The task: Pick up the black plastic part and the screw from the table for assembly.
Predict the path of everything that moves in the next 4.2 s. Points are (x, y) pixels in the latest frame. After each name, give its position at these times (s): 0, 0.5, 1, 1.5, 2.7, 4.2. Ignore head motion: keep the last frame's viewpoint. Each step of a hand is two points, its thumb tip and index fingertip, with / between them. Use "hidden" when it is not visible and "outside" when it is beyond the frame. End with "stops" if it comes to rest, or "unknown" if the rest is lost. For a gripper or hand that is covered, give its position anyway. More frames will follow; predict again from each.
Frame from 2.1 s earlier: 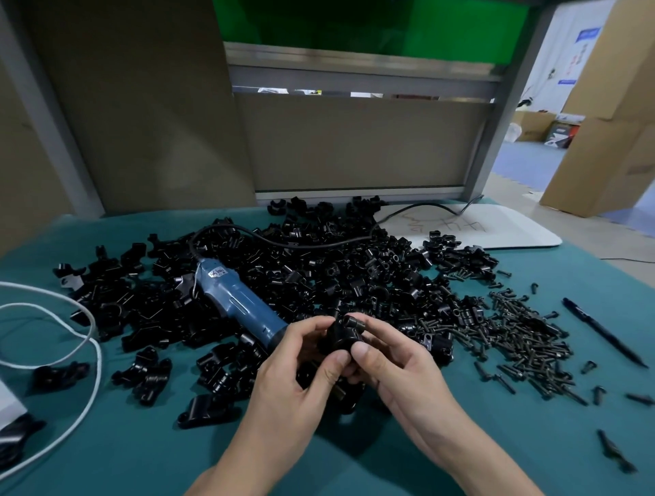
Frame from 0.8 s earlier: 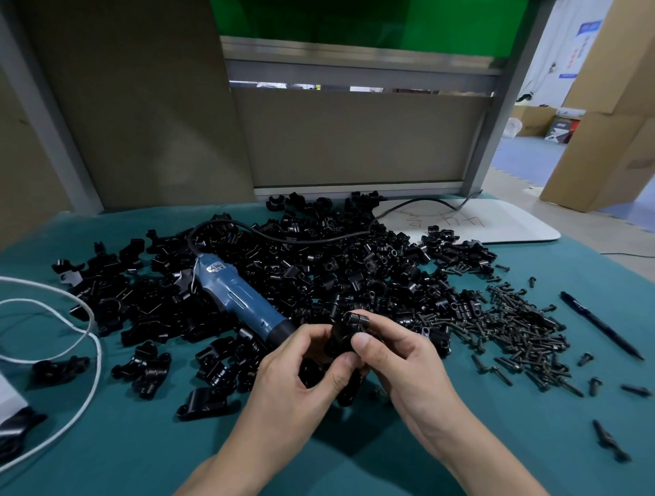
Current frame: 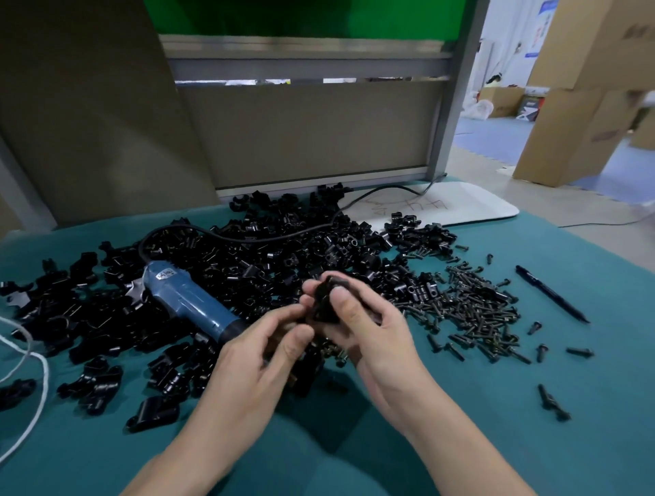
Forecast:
black plastic clamp assembly: (330, 301) (512, 281) (483, 277) (343, 309) (343, 310) (358, 296)
left hand: (308, 331)/(314, 307) (403, 300)/(419, 287) (431, 294)/(434, 285) (315, 280)/(321, 266) (321, 286)/(328, 294) (316, 285)/(321, 271)
right hand: (333, 284)/(319, 271) (534, 265)/(508, 259) (501, 264)/(476, 258) (344, 290)/(330, 279) (338, 298)/(329, 284) (365, 285)/(351, 271)

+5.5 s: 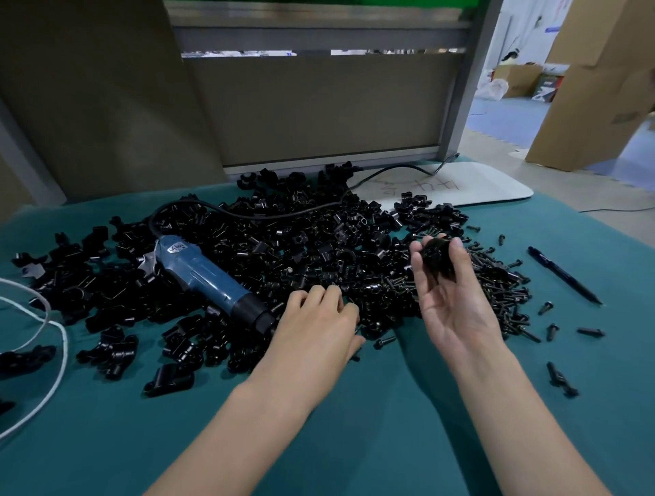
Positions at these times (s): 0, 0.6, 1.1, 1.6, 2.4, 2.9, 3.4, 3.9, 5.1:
black plastic clamp assembly: (438, 257) (394, 263) (360, 282) (358, 288) (359, 286) (358, 289) (367, 278) (457, 258) (370, 277)
dark metal screw: hidden hidden (345, 266) (351, 270) (351, 269) (351, 272) (367, 259) hidden hidden
left hand: (368, 326)/(353, 312) (344, 279)/(344, 283) (335, 261)/(342, 257) (336, 259)/(343, 263) (339, 269)/(340, 260) (333, 261)/(340, 280) (343, 275)/(345, 260) (393, 337)/(375, 326) (350, 280)/(344, 281)
right hand: (454, 238)/(428, 240) (401, 250)/(385, 244) (359, 269)/(348, 254) (349, 279)/(338, 259) (351, 277)/(340, 261) (350, 280)/(339, 263) (367, 267)/(357, 255) (471, 239)/(446, 239) (374, 263)/(356, 257)

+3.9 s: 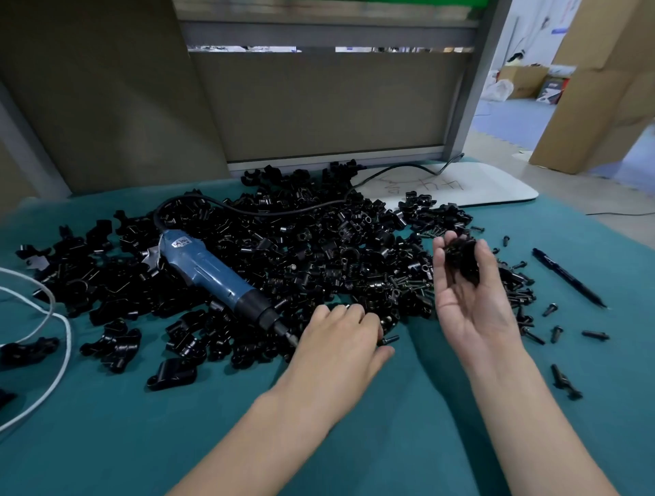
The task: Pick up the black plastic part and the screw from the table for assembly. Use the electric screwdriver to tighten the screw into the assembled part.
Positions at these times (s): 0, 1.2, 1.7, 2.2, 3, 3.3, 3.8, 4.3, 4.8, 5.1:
black plastic clamp assembly: (463, 258) (375, 275) (373, 276) (372, 278) (369, 279) (369, 279) (369, 280) (368, 280) (366, 280) (375, 277)
left hand: (397, 336)/(378, 324) (355, 277)/(349, 278) (365, 283)/(358, 276) (359, 277)/(353, 291) (357, 286)/(354, 290) (356, 277)/(349, 298) (355, 291)/(357, 285) (354, 288)/(358, 285) (247, 250)/(186, 261) (237, 254)/(220, 272)
right hand: (477, 239)/(451, 238) (379, 261)/(361, 255) (374, 262)/(360, 254) (373, 264)/(358, 256) (374, 264)/(358, 255) (372, 267)/(357, 256) (372, 266)/(356, 256) (370, 265)/(354, 261) (371, 266)/(353, 259) (381, 260)/(362, 257)

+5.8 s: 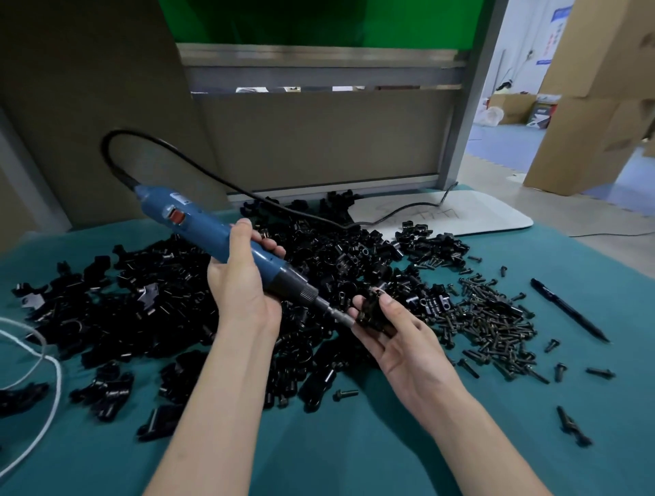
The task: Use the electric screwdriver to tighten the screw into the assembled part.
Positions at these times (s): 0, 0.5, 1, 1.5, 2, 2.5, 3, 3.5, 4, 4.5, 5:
black plastic clamp assembly: (376, 313) (374, 314) (373, 314) (373, 315) (377, 313) (362, 322) (366, 316) (366, 319) (366, 318) (367, 318) (362, 328)
blue electric screwdriver: (230, 246) (226, 261) (229, 259) (229, 259) (229, 282) (221, 291) (204, 283) (214, 280) (211, 273) (214, 273) (231, 286)
left hand: (255, 220)/(252, 234) (253, 234)/(249, 248) (257, 236)/(254, 250) (258, 236)/(257, 250) (257, 260)/(255, 269) (239, 263)/(235, 273) (223, 253)/(216, 260) (233, 249)/(225, 259) (234, 247)/(229, 256) (236, 245)/(234, 255) (245, 258)/(241, 265)
right hand: (379, 297)/(363, 293) (376, 301)/(362, 293) (377, 302)/(363, 293) (377, 302)/(363, 293) (361, 305)/(364, 282) (335, 322)/(335, 293) (350, 314)/(350, 290) (344, 319)/(345, 296) (343, 318)/(344, 295) (346, 316)/(347, 292) (336, 333)/(337, 301)

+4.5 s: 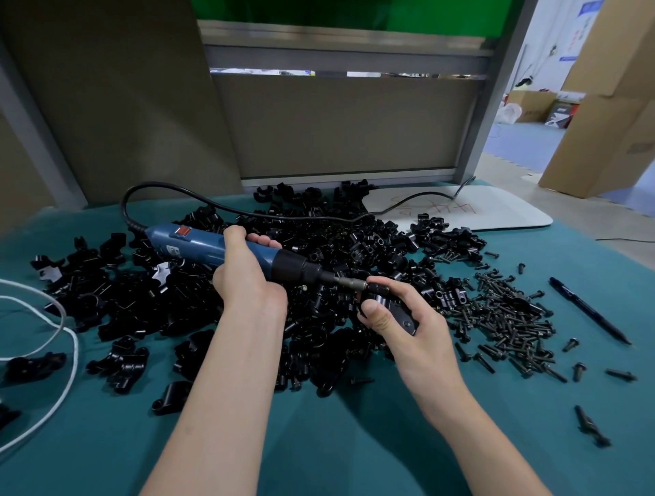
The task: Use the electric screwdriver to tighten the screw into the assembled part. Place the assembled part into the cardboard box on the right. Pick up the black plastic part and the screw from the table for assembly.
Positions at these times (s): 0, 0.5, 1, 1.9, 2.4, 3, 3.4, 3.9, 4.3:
black plastic clamp assembly: (387, 306) (383, 315) (381, 309) (435, 359) outside hidden hidden hidden hidden
blue electric screwdriver: (231, 254) (246, 269) (227, 272) stops
left hand: (254, 227)/(252, 237) (263, 240)/(258, 247) (227, 243)/(216, 255) (445, 358)/(436, 343) outside (458, 394)/(447, 347) (369, 321)/(367, 289) (366, 291)/(358, 311) (344, 266)/(342, 288)
right hand: (366, 302)/(367, 279) (355, 318)/(358, 287) (392, 285)/(366, 283) (459, 319)/(423, 322) outside (532, 392)/(524, 353) (393, 310)/(397, 290) (397, 312)/(398, 303) (393, 311)/(391, 302)

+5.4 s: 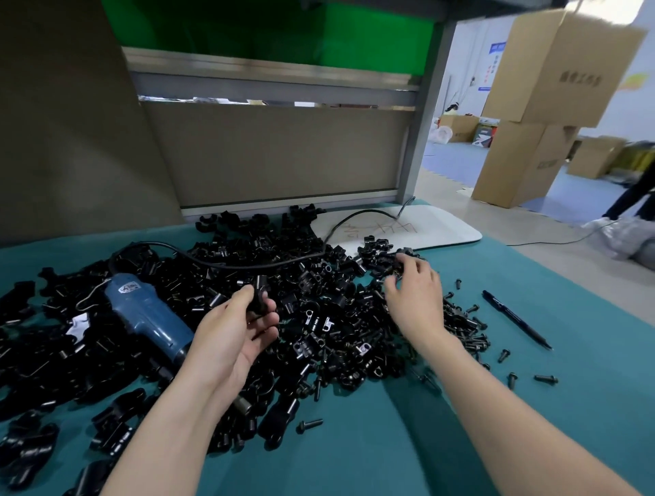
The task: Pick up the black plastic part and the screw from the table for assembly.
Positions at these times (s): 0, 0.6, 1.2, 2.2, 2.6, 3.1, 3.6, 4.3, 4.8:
black plastic clamp half: (258, 296) (257, 283) hidden hidden (62, 365) (236, 403) (237, 413) stops
black plastic clamp half: hidden hidden hidden hidden (223, 338) (291, 385) (284, 397) (259, 406) (258, 410)
left hand: (252, 287)/(268, 294) (251, 273)/(267, 279) outside/(34, 373) outside/(7, 385) (43, 384)/(82, 373) (224, 416)/(231, 383) (225, 424)/(232, 391) (230, 427)/(240, 407) (227, 418)/(241, 406)
right hand: (392, 276)/(400, 255) (415, 258)/(413, 252) (235, 264)/(223, 237) (85, 344)/(88, 300) (221, 335)/(228, 317) (295, 371)/(271, 375) (287, 374)/(255, 388) (258, 409)/(247, 371) (249, 422)/(245, 382)

